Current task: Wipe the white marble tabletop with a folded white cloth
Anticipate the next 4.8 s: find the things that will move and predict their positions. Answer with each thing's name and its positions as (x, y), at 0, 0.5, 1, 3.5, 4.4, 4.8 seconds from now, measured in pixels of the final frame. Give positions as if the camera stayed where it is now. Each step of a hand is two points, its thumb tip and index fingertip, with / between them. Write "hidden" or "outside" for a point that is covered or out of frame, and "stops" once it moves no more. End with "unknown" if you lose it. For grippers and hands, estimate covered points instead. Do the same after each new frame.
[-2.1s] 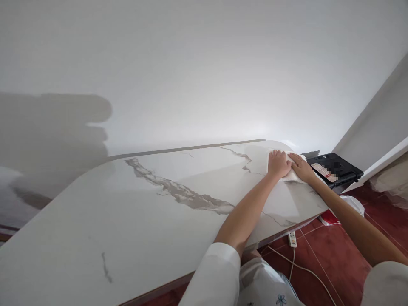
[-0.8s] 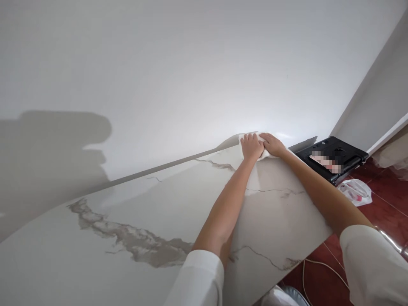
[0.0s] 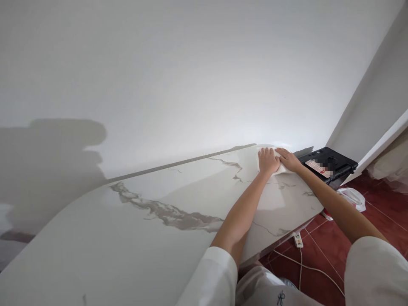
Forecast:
folded white cloth: (275, 162) (289, 175) (300, 197) (99, 196) (113, 216) (73, 287)
left hand: (276, 156)/(272, 150) (289, 170)/(284, 162) (301, 191)/(294, 178) unknown
right hand: (279, 156)/(274, 150) (292, 170)/(286, 162) (303, 191)/(295, 178) (95, 192)/(100, 186) (108, 211)/(117, 196) (53, 294)/(79, 249)

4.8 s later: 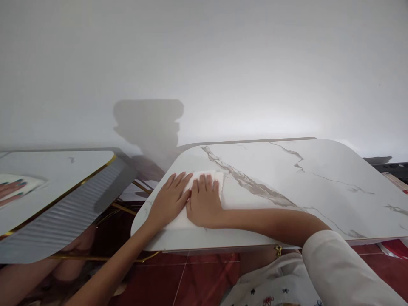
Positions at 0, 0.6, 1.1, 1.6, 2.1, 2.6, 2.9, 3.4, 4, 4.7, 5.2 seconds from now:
folded white cloth: (193, 200) (196, 226) (210, 178) (214, 158) (226, 151) (227, 164) (225, 175) (209, 202) (220, 213) (224, 164) (227, 151)
left hand: (189, 190)/(195, 175) (193, 215)/(195, 192) (207, 169)/(207, 160) (212, 151)/(213, 146) (225, 146)/(225, 140) (226, 157)/(228, 149) (221, 168)/(225, 157) (206, 194)/(212, 177) (217, 202)/(219, 182) (222, 158)/(225, 151) (226, 145)/(226, 141)
right hand: (188, 198)/(196, 179) (194, 229)/(198, 202) (208, 177)/(210, 165) (212, 156)/(213, 150) (225, 151)/(226, 144) (226, 163)/(229, 154) (221, 176)/(226, 162) (204, 208)/(210, 186) (220, 216)/(220, 190) (222, 164)/(224, 154) (227, 150)/(227, 142)

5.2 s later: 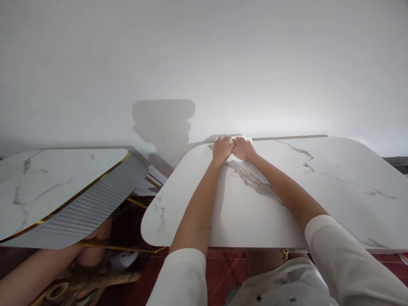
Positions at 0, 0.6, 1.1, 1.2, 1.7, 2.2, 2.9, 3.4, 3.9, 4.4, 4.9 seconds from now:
folded white cloth: (233, 149) (244, 149) (244, 160) (243, 165) (240, 189) (236, 212) (243, 169) (241, 151) (238, 145) (247, 147) (249, 159)
left hand: (232, 143)/(232, 138) (243, 142)/(243, 138) (242, 153)/(243, 146) (241, 158)/(243, 150) (236, 180)/(238, 167) (232, 204)/(232, 182) (241, 162)/(242, 153) (239, 145)/(240, 140) (238, 139)/(239, 138) (246, 140)/(246, 137) (246, 153)/(246, 145)
right hand: (233, 148)/(233, 140) (243, 148)/(243, 139) (244, 160)/(245, 150) (243, 166)/(244, 154) (237, 193)/(238, 175) (237, 219)/(234, 194) (243, 169)/(242, 158) (239, 150)/(239, 144) (237, 143)/(238, 140) (247, 145)/(247, 138) (248, 158)/(248, 149)

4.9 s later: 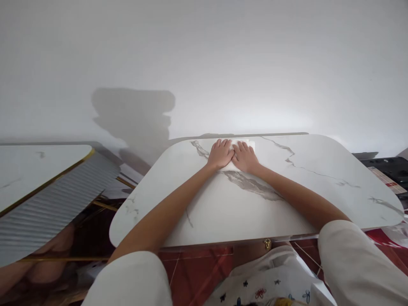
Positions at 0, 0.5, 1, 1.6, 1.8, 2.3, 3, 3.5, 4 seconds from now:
folded white cloth: (234, 156) (230, 181) (229, 207) (239, 181) (235, 168) (231, 149) (233, 141) (244, 145) (245, 160)
left hand: (232, 150)/(232, 142) (225, 174)/(227, 161) (225, 197)/(227, 178) (236, 175)/(236, 162) (233, 161)/(233, 152) (230, 142)/(230, 137) (232, 135)/(231, 134) (243, 139)/(241, 134) (242, 154)/(242, 145)
right hand: (233, 155)/(233, 146) (228, 184)/(229, 168) (227, 211)/(226, 188) (238, 185)/(236, 168) (234, 169)/(233, 156) (230, 148)/(230, 140) (234, 140)/(231, 134) (245, 144)/(243, 136) (245, 161)/(244, 150)

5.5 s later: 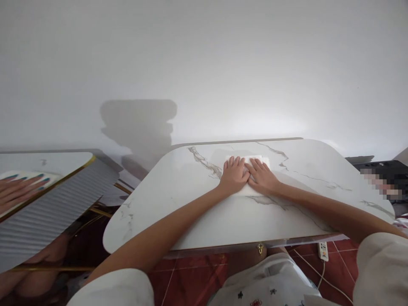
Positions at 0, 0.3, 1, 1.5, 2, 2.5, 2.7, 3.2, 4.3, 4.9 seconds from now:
folded white cloth: (247, 175) (245, 162) (240, 146) (245, 149) (247, 163) (248, 181) (248, 197) (262, 215) (250, 151) (253, 147)
left hand: (246, 170)/(245, 160) (243, 156)/(242, 148) (240, 142)/(240, 139) (244, 144)/(245, 139) (246, 158)/(245, 149) (245, 176)/(245, 164) (245, 192)/(244, 176) (260, 208)/(259, 188) (250, 146)/(250, 140) (253, 141)/(253, 138)
right hand: (248, 177)/(245, 164) (244, 163)/(243, 152) (240, 146)/(239, 139) (246, 149)/(244, 141) (247, 164)/(245, 153) (248, 184)/(246, 169) (249, 203)/(245, 183) (264, 221)/(257, 197) (250, 151)/(249, 142) (253, 146)/(251, 139)

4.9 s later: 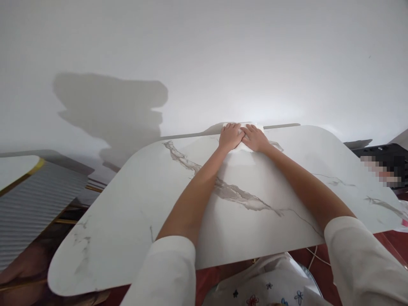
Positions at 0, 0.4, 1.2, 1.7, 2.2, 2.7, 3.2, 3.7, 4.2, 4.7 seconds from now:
folded white cloth: (244, 138) (249, 139) (252, 174) (259, 216) (265, 184) (252, 148) (247, 136) (252, 135) (256, 155) (258, 176)
left hand: (243, 131)/(243, 127) (248, 134)/(247, 128) (248, 169)/(247, 155) (258, 210)/(257, 185) (264, 181)/(262, 164) (251, 143)/(251, 134) (247, 131)/(247, 127) (252, 132)/(251, 127) (254, 150)/(253, 140) (256, 172)/(254, 157)
right hand: (243, 137)/(241, 128) (249, 140)/(247, 130) (252, 177)/(248, 161) (264, 223)/(256, 196) (266, 191)/(261, 171) (251, 149)/(249, 137) (248, 136)/(247, 127) (253, 137)/(251, 127) (256, 157)/(254, 144) (258, 181)/(255, 163)

